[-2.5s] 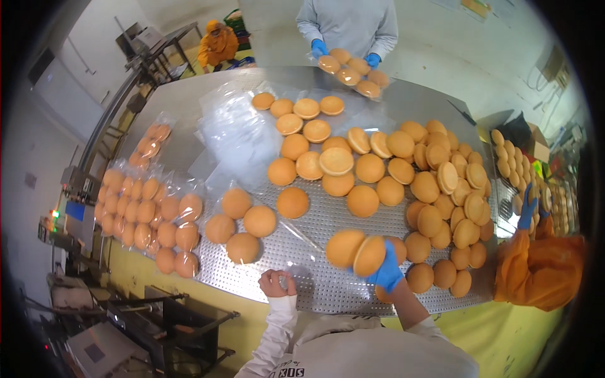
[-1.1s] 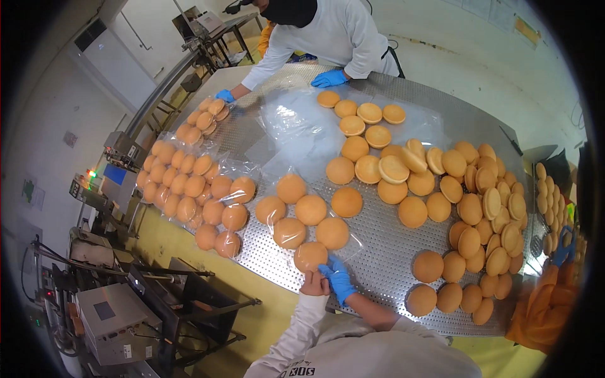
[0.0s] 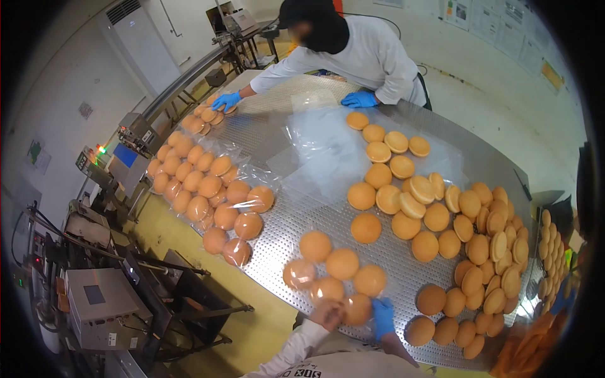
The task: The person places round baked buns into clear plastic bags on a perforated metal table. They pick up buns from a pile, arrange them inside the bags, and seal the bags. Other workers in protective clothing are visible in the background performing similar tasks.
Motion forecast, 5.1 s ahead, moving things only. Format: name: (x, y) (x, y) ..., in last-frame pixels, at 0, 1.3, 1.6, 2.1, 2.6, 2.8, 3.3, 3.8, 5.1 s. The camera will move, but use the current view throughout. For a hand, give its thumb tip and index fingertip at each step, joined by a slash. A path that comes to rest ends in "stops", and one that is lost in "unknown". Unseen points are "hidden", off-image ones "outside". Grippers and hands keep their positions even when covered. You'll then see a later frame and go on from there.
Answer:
clear plastic bag of buns: (333, 279) (229, 208) stops
clear plastic bag: hidden (323, 188) (319, 203) (396, 261) (463, 275) (480, 302) (403, 286) (357, 260) (335, 267)
pair of round buns: (363, 295) (216, 236) stops
pair of round buns: hidden hidden hidden hidden hidden hidden (423, 328) (424, 328) (395, 333)
round bun: (424, 246) (424, 246) (424, 246) (407, 245) (379, 242) (383, 247) stops
left hand: (331, 309)/(329, 303) (200, 253)/(197, 256) (272, 240)/(254, 207) (379, 310)/(368, 252) (385, 258)/(380, 255) (407, 280)/(410, 286) (367, 240)/(363, 236) (344, 333)/(339, 306) (313, 311)/(312, 303)
right hand: (373, 301)/(371, 303) (318, 213)/(323, 207) (325, 227)/(328, 229) (437, 229)/(426, 233) (484, 261)/(477, 256) (506, 293)/(501, 286) (453, 314)/(448, 313) (433, 304)/(440, 303) (387, 343)/(405, 328)

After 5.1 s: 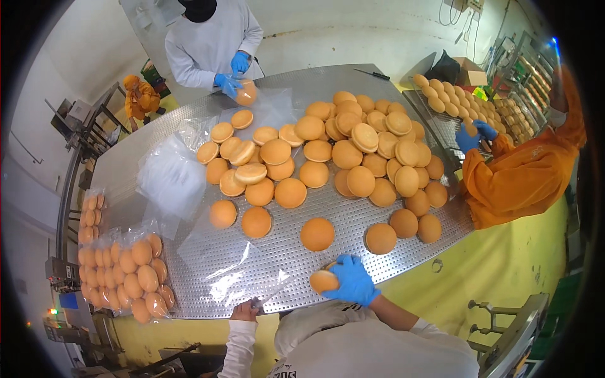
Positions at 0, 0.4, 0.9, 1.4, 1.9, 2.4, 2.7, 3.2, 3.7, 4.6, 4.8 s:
clear plastic bag: (241, 265) (231, 265) (207, 253) (194, 263) (174, 252) (206, 261) (205, 262) (203, 262) (182, 262) (209, 260) (206, 263)
pair of round buns: (327, 280) (318, 288) (270, 289) (207, 265) (181, 251) stops
pair of round buns: hidden hidden hidden hidden hidden (265, 190) (228, 202) (200, 238) (213, 266) (197, 265) (197, 265)
pair of round buns: hidden hidden hidden hidden hidden hidden hidden hidden (264, 186) (279, 173) (254, 174)
left hand: (257, 311)/(250, 305) (279, 298)/(273, 296) (242, 272)/(242, 274) (265, 288)/(261, 288) (221, 283)/(216, 292) (248, 299)/(245, 298) (248, 299)/(245, 298) (246, 297)/(242, 298) (223, 284)/(221, 287) (234, 289)/(234, 293) (231, 289)/(232, 293)
right hand: (327, 292)/(333, 268) (321, 275)/(310, 274) (264, 267)/(261, 272) (201, 256)/(201, 248) (201, 267)/(203, 261) (248, 193)/(265, 179) (229, 196)/(235, 193) (204, 227)/(211, 225) (222, 265)/(225, 261) (297, 172)/(318, 158) (271, 170)/(282, 165)

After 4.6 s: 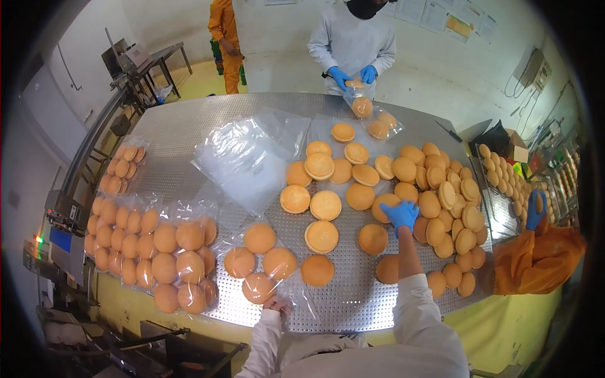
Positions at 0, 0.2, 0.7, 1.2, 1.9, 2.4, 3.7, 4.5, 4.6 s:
clear plastic bag: (265, 266) (261, 269) (262, 267) (261, 269) (268, 274) (273, 279) (243, 282) stops
clear plastic bag: hidden hidden hidden hidden hidden hidden (220, 156) (324, 280) (327, 282)
pair of round buns: (250, 250) (250, 250) (250, 250) (250, 250) (242, 249) (240, 265) (241, 256) stops
pair of round buns: (269, 276) (269, 276) (269, 276) (269, 276) (264, 271) (269, 277) (245, 288) stops
pair of round buns: (387, 208) (367, 203) (331, 198) (305, 294) (288, 301) (302, 293) (241, 319) (249, 317) (249, 317)
left hand: (285, 302)/(284, 306) (282, 302)/(282, 306) (285, 299)/(285, 303) (307, 307)/(301, 309) (287, 326)/(282, 325) (320, 321)/(319, 325) (274, 300)/(268, 279) (347, 326)/(335, 313) (347, 327)/(331, 316)
right hand: (384, 207)/(404, 201) (365, 199)/(370, 195) (335, 191)/(335, 187) (318, 288)/(310, 290) (307, 315)/(309, 303) (329, 319)/(333, 318) (259, 171)/(263, 170) (383, 301)/(378, 293) (377, 300)/(375, 289)

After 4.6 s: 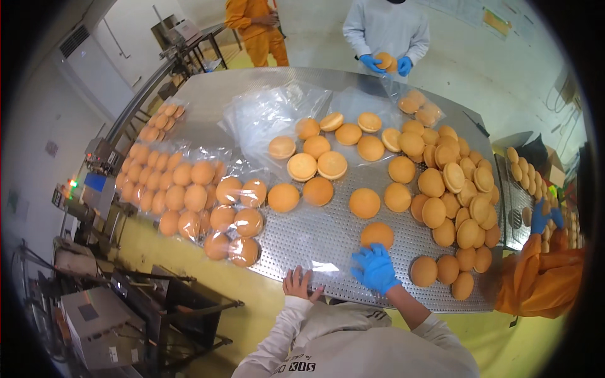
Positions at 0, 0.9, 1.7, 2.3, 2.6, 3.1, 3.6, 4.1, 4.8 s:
clear plastic bag: (312, 234) (346, 217) (304, 231) (304, 230) (309, 237) (324, 234) (355, 228) (364, 266) (334, 244)
pair of round buns: (376, 236) hidden (366, 241) (333, 226) (368, 275) (368, 246) (293, 213) (349, 260) (319, 229)
left hand: (322, 289)/(309, 273) (300, 235)/(296, 231) (329, 301)/(330, 287) (320, 290)/(318, 289) (358, 276)/(354, 272) (367, 268)/(361, 269) (408, 275)/(401, 275) (372, 290)/(371, 289) (331, 264)/(331, 263)
right hand: (356, 268)/(357, 255) (362, 208)/(354, 196) (364, 247)/(368, 231) (336, 237)/(339, 217) (383, 261)/(369, 257) (375, 243)/(367, 239) (317, 215)/(315, 200) (395, 299)/(389, 293) (470, 252)/(478, 258)

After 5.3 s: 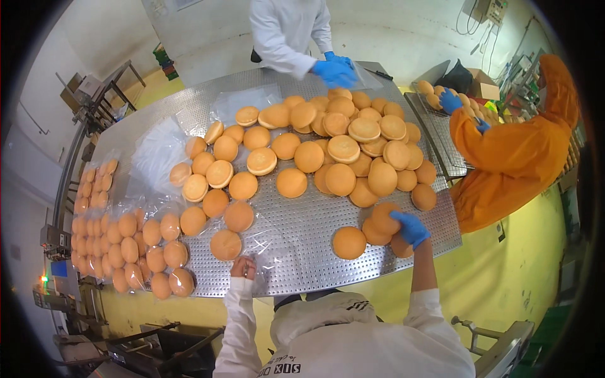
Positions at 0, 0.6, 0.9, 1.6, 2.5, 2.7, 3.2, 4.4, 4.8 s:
clear plastic bag: (251, 240) (250, 251) (236, 253) (237, 263) (239, 255) (233, 259) (234, 257) (233, 267) (240, 269)
pair of round buns: (233, 231) (233, 231) (233, 231) (233, 231) (233, 231) (233, 231) (233, 231) (206, 260) (210, 265)
pair of round buns: (385, 220) (352, 253) (274, 252) (246, 262) (236, 260) (236, 260) (236, 260) (237, 266) (242, 267)
pair of round buns: hidden hidden hidden (412, 198) (429, 197) (412, 180) (291, 193) (267, 275) (271, 268)
left hand: (251, 267)/(251, 267) (288, 286)/(285, 283) (296, 280)/(294, 278) (293, 303)/(291, 299) (265, 284)/(264, 276) (257, 290)/(256, 282) (263, 281)/(262, 278) (298, 305)/(289, 297) (309, 288)/(304, 281)
right hand: (392, 212)/(387, 209) (361, 244)/(348, 238) (275, 246)/(275, 246) (266, 283)/(266, 271) (435, 188)/(434, 191) (408, 182)/(415, 178) (299, 193)/(305, 176) (291, 291)/(290, 275) (309, 289)/(313, 291)

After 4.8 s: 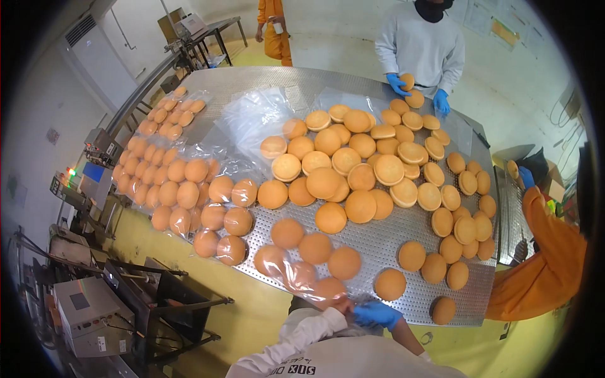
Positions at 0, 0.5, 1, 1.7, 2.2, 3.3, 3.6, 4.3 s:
clear plastic bag: (308, 265) (320, 267) (217, 218) (216, 208) stops
clear plastic bag: hidden hidden hidden (243, 116) (325, 218) (367, 216) (348, 213) (274, 228)
pair of round buns: (279, 247) (285, 268) (222, 190) (223, 181) stops
pair of round buns: (308, 263) (322, 268) (220, 221) (214, 209) stops
pair of round buns: (337, 277) (351, 261) (206, 245) (204, 237) stops
left hand: (354, 308)/(352, 300) (275, 275)/(274, 277) (219, 262)/(223, 262) (196, 252)/(193, 252) (284, 244)/(290, 235) (295, 156)/(291, 154) (267, 177)/(264, 173) (259, 278)/(261, 281)
right hand: (355, 309)/(355, 311) (372, 259)/(372, 263) (234, 183)/(240, 181) (265, 123)/(268, 123) (344, 268)/(333, 254) (445, 229)/(442, 226) (429, 246)/(427, 241) (402, 237)/(420, 227)

